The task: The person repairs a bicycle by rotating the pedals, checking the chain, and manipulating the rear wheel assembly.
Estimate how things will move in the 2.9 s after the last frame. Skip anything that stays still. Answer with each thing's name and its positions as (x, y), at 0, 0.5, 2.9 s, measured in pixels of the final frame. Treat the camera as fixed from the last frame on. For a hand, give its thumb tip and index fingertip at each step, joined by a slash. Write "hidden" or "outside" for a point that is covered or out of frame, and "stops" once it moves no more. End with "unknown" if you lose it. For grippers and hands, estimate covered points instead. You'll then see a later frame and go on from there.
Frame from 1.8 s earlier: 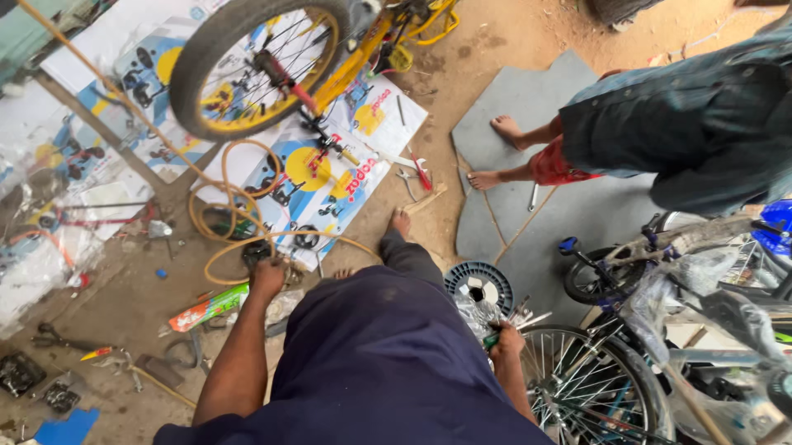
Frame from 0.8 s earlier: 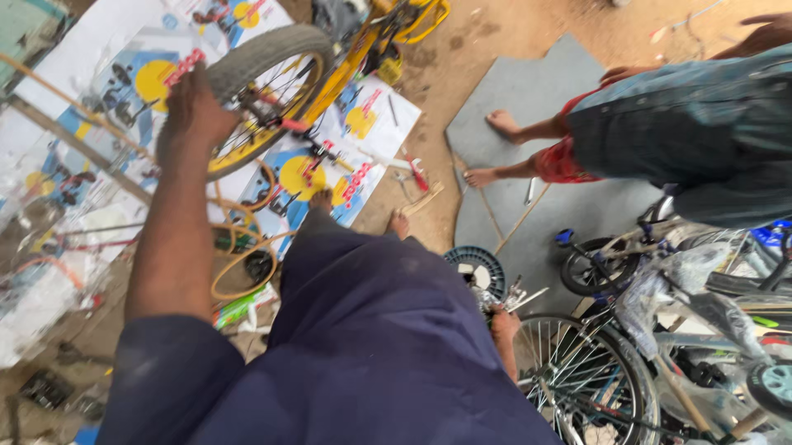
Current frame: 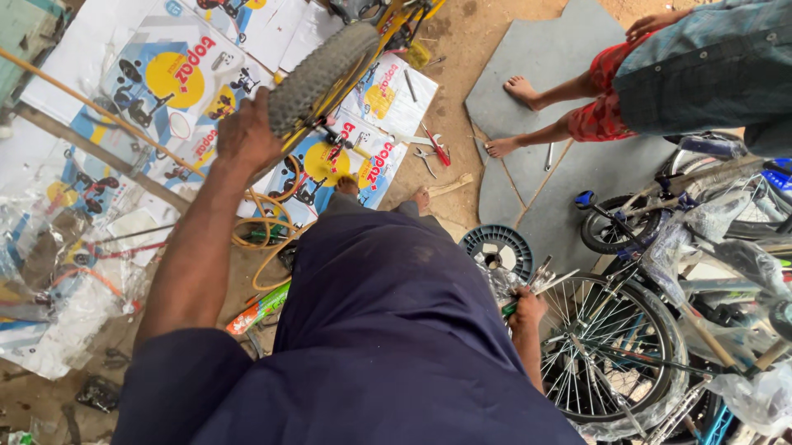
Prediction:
yellow bicycle: (365, 49) (344, 90) (254, 198)
dark round plastic spool: (495, 257) (490, 236) (475, 195)
bunch of metal wrenches and tools: (535, 284) (536, 253) (530, 174)
left hand: (274, 137)/(260, 90) (198, 221)/(182, 182) (109, 341)/(81, 359)
right hand: (520, 280)/(527, 275) (519, 254)/(525, 251) (516, 199)/(523, 190)

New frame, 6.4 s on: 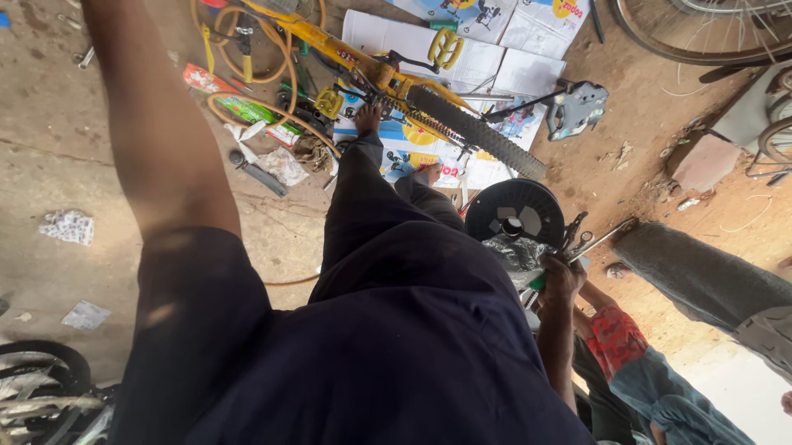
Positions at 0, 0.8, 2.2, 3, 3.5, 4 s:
yellow bicycle: (365, 72) (361, 47) (361, 47) (361, 47) (409, 72) (412, 83)
dark round plastic spool: (514, 222) (486, 223) (369, 207) hidden hidden hidden
bunch of metal wrenches and tools: (579, 245) (538, 252) (357, 187) (379, 191) (407, 169) (407, 169)
left hand: outside (270, 101)/(267, 116) (375, 144)/(369, 136) (403, 140)/(406, 124) (363, 97)/(357, 79) (346, 66)/(339, 56)
right hand: (544, 258)/(552, 255) (516, 256)/(517, 251) (369, 199)/(365, 198) (396, 188)/(386, 181) (439, 172)/(443, 155) (454, 156)/(459, 141)

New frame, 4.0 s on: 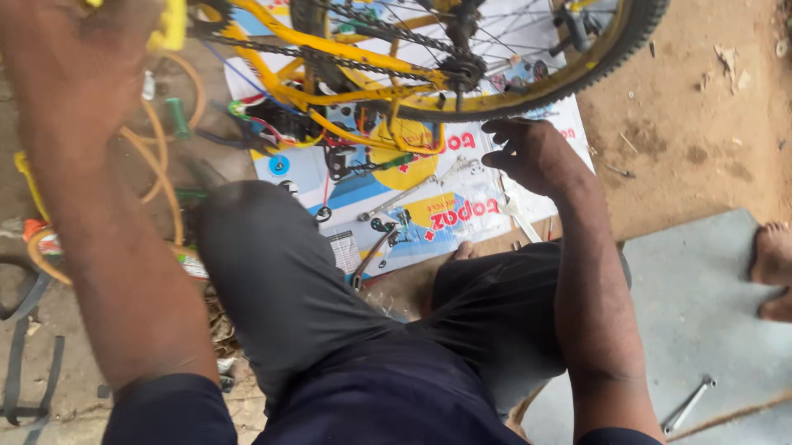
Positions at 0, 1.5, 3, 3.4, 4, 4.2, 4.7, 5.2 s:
left hand: (126, 23)/(93, 2) (311, 107)/(281, 93) unknown
right hand: (487, 159)/(487, 127) (669, 46)/(743, 4) (702, 24)/outside outside (736, 4)/outside (746, 17)/(720, 2) (728, 14)/(715, 1) (731, 6)/outside

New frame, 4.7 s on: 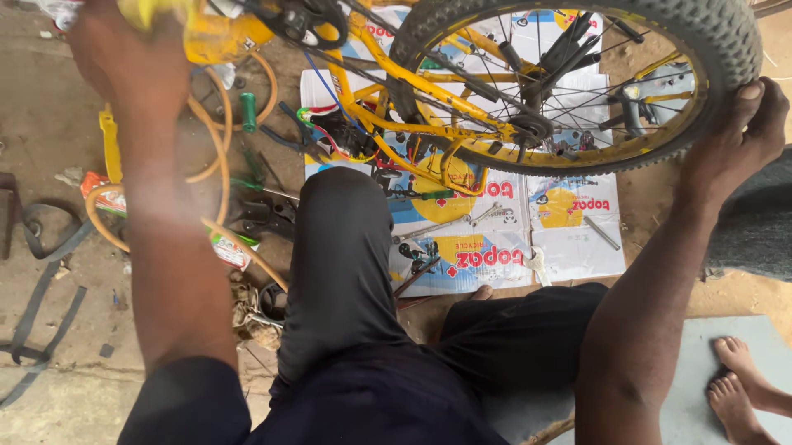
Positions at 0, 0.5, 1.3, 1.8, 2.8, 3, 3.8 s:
yellow bicycle: (408, 77) (406, 77) (418, 71) (417, 66) (443, 78) (433, 88) (437, 94)
left hand: (175, 2)/outside (372, 125)/(361, 122) (261, 83)/(234, 68) (250, 67)/(223, 50) (252, 58)/(228, 36) (230, 71)/(206, 46) (388, 134)/(385, 128)
right hand: (756, 94)/(742, 82) (761, 87)/(739, 78) (776, 89)/(768, 68) (771, 109)/(751, 90) (686, 169)/(685, 167) (724, 158)/(737, 141) (730, 137)/(753, 111)

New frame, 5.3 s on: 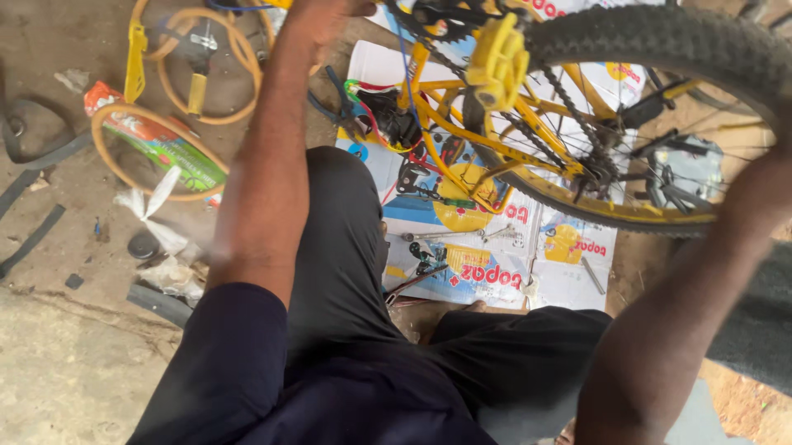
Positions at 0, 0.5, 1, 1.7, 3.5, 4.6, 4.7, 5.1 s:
yellow bicycle: (507, 93) (510, 106) (511, 101) (510, 103) (415, 140) (491, 85) (491, 80) (495, 79)
left hand: (372, 9)/(370, 14) (394, 6)/(394, 4) (402, 4)/(399, 3) (387, 10)/(384, 11) (231, 53)/(235, 52) outside outside outside

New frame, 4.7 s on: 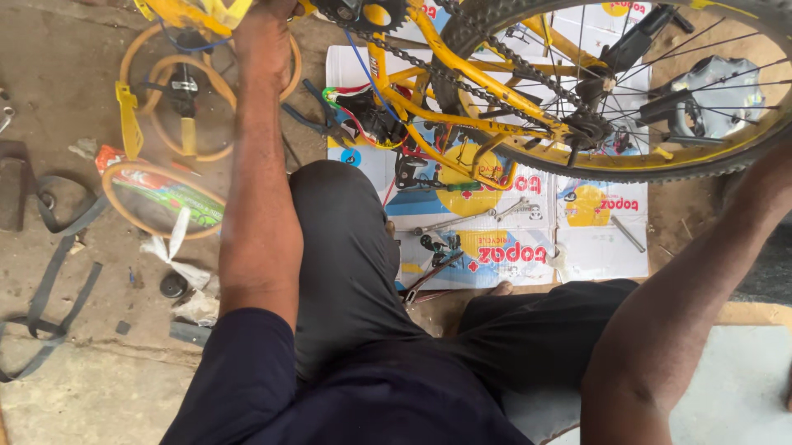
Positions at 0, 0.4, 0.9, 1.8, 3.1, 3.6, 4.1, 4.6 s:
yellow bicycle: (458, 72) (461, 70) (459, 74) (457, 68) (443, 68) (443, 68) (444, 76) (439, 83)
left hand: outside/(292, 10) outside/(288, 4) (292, 0)/outside (442, 105)/(415, 77) (368, 115)/(348, 85) (331, 91)/(337, 66) (340, 103)/(325, 84) (271, 45)/(243, 23)
right hand: outside/(780, 104) outside/(788, 99) outside/(789, 94) outside/(767, 84) (761, 96)/outside (757, 105)/outside (740, 114)/(791, 87) (727, 91)/(759, 70)

